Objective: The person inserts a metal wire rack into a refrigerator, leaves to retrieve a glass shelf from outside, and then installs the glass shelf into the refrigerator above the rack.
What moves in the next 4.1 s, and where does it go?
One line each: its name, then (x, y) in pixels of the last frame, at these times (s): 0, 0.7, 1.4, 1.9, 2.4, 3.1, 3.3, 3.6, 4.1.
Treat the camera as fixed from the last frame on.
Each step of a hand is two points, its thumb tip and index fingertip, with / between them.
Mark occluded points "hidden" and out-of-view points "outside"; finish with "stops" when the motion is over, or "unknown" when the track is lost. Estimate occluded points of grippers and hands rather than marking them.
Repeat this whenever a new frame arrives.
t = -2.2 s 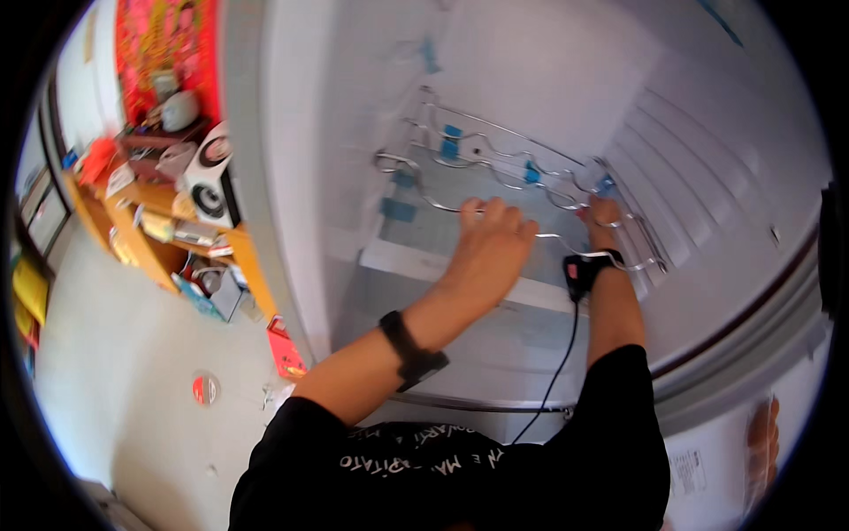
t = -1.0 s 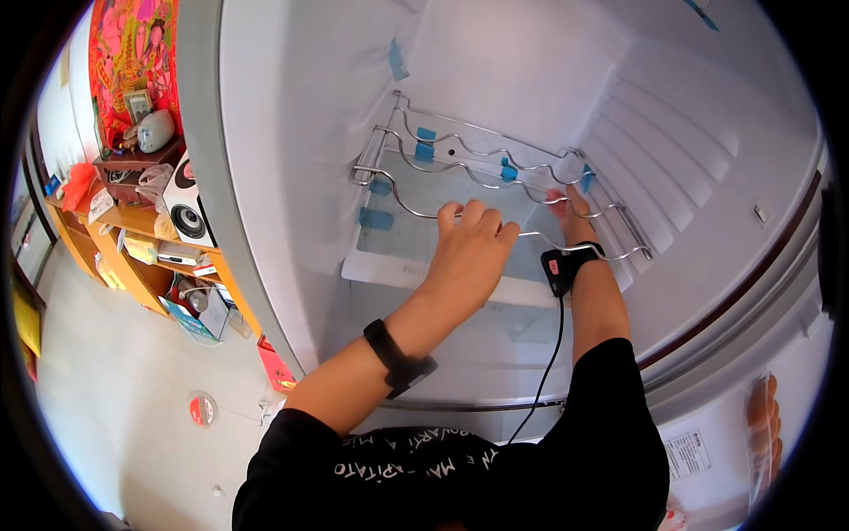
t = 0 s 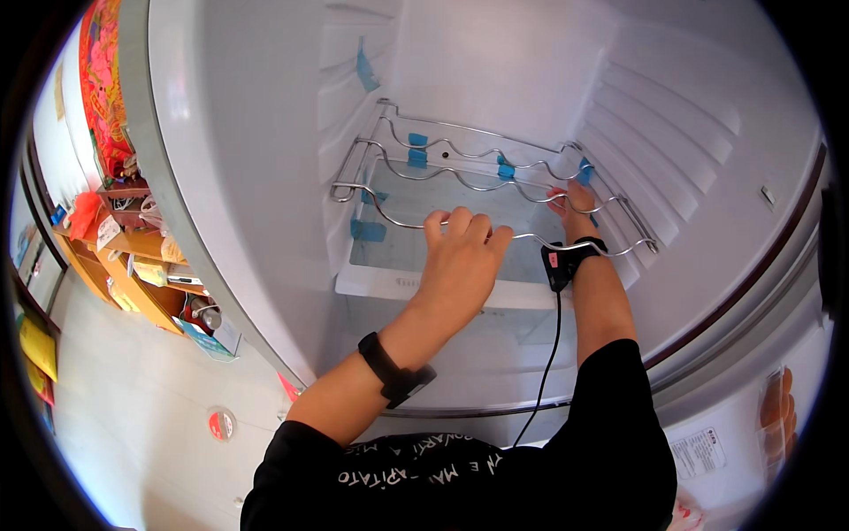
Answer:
left hand: (489, 247)/(502, 237) (488, 246)/(510, 231) (489, 246)/(510, 230) (486, 248)/(507, 230) (482, 246)/(505, 230) (525, 282)/(546, 261) (550, 288)/(553, 256) (584, 237)/(576, 209) (591, 201)/(581, 174)
right hand: (570, 180)/(565, 180) (583, 170)/(578, 162) (575, 174)/(570, 171) (583, 169)/(580, 162) (580, 170)/(570, 170) (586, 200)/(578, 194) (583, 248)/(580, 237) (584, 287)/(588, 271) (576, 296)/(575, 281)

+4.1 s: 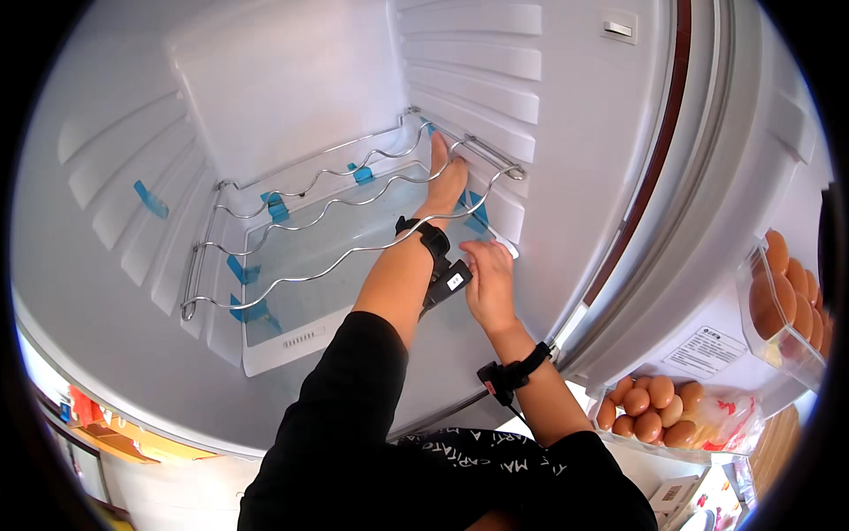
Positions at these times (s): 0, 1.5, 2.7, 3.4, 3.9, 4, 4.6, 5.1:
left hand: (460, 154)/(439, 133) (459, 158)/(444, 146) (366, 402)/(369, 400) (386, 412)/(391, 408) (381, 413)/(388, 410) (383, 413)/(390, 410) (380, 402)/(386, 397) (379, 399)/(382, 390)
right hand: (480, 260)/(469, 248) (480, 265)/(472, 254) (434, 280)/(429, 252) (377, 269)/(370, 225) unknown

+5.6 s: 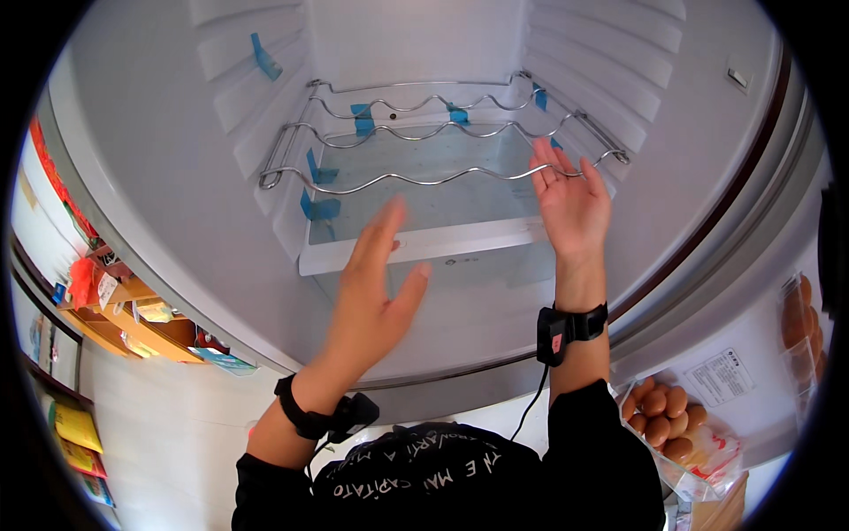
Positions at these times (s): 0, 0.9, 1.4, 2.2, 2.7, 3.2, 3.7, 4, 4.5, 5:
left hand: (420, 267)/(407, 202) (434, 193)/(434, 183) (425, 248)/(423, 215) (435, 240)/(415, 200) (582, 222)/(568, 186) (549, 200)/(520, 174) (324, 170)/(334, 154) (326, 177)/(335, 165) (384, 195)/(381, 172) (543, 168)/(522, 142)
right hand: (577, 158)/(559, 148) (568, 171)/(545, 161) (499, 212)/(495, 181) (520, 212)/(524, 186) (549, 388)/(541, 357) (583, 245)/(575, 224) (600, 149)/(586, 136) (598, 151)/(587, 141) (594, 175)/(577, 158) (584, 197)/(576, 187)

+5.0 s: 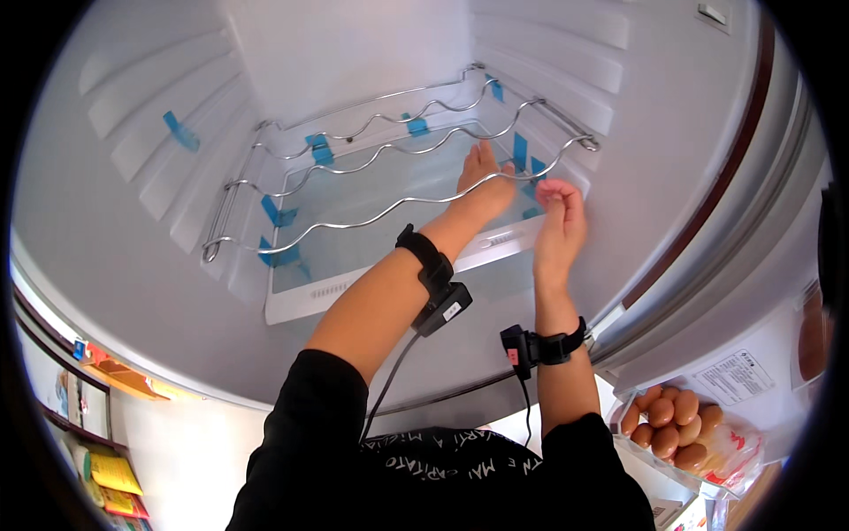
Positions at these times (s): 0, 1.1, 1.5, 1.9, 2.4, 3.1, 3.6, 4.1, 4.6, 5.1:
left hand: (508, 166)/(482, 141) (522, 118)/(497, 112) (520, 121)/(502, 111) (541, 143)/(526, 138) (532, 259)/(532, 227) (300, 484)/(299, 475) outside outside outside unknown
right hand: (555, 194)/(544, 184) (545, 206)/(532, 203) (543, 207)/(529, 205) (544, 205)/(531, 203) (546, 201)/(535, 200) (342, 471)/(335, 466) (317, 522)/(315, 522) outside outside unknown

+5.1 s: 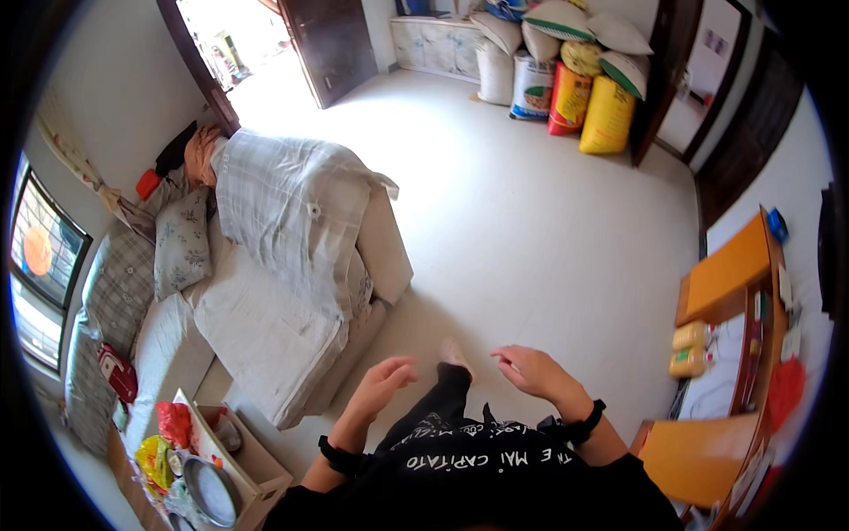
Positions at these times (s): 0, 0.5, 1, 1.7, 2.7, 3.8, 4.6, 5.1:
white-framed glass shelf: hidden hidden hidden hidden (306, 81) (306, 81) (307, 78) (265, 63)
left hand: (409, 364)/(418, 360) (447, 134)/(454, 137) (364, 79)/(368, 82) (306, 56)/(307, 58) (244, 65)/(246, 65) (255, 56)/(256, 57) (257, 63)/(257, 65) (248, 71)/(248, 75)
right hand: (509, 362)/(501, 354) (626, 159)/(629, 158) (372, 18)/(367, 22) (334, 29)/(333, 31) (266, 51)/(266, 53) (282, 65)/(282, 67) (296, 76)/(299, 77) (261, 56)/(264, 59)

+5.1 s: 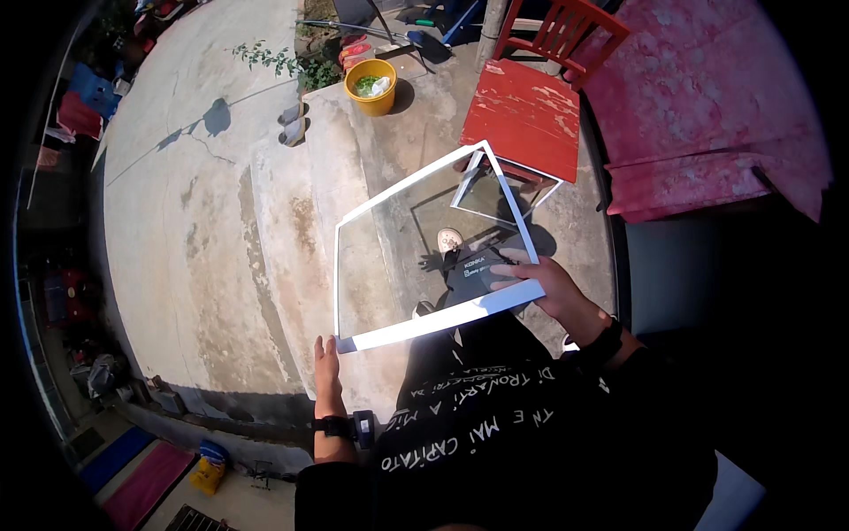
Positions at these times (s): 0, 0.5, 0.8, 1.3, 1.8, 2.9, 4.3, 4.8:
white-framed glass shelf: (431, 248) (578, 350) (626, 373) (708, 338) (760, 299) (793, 242) (796, 292) (795, 328)
left hand: (331, 337)/(323, 336) (496, 311)/(475, 320) (601, 323)/(581, 326) (680, 285)/(669, 293) (755, 239)/(751, 241) (792, 200)/(790, 200) (803, 268)/(802, 269) (803, 306)/(800, 309)
right hand: (513, 267)/(503, 255) (637, 425)/(629, 411) (656, 446)/(649, 433) (730, 403)/(733, 392) (775, 348)/(775, 343) (807, 268)/(806, 264) (798, 307)/(796, 306) (794, 343)/(792, 341)

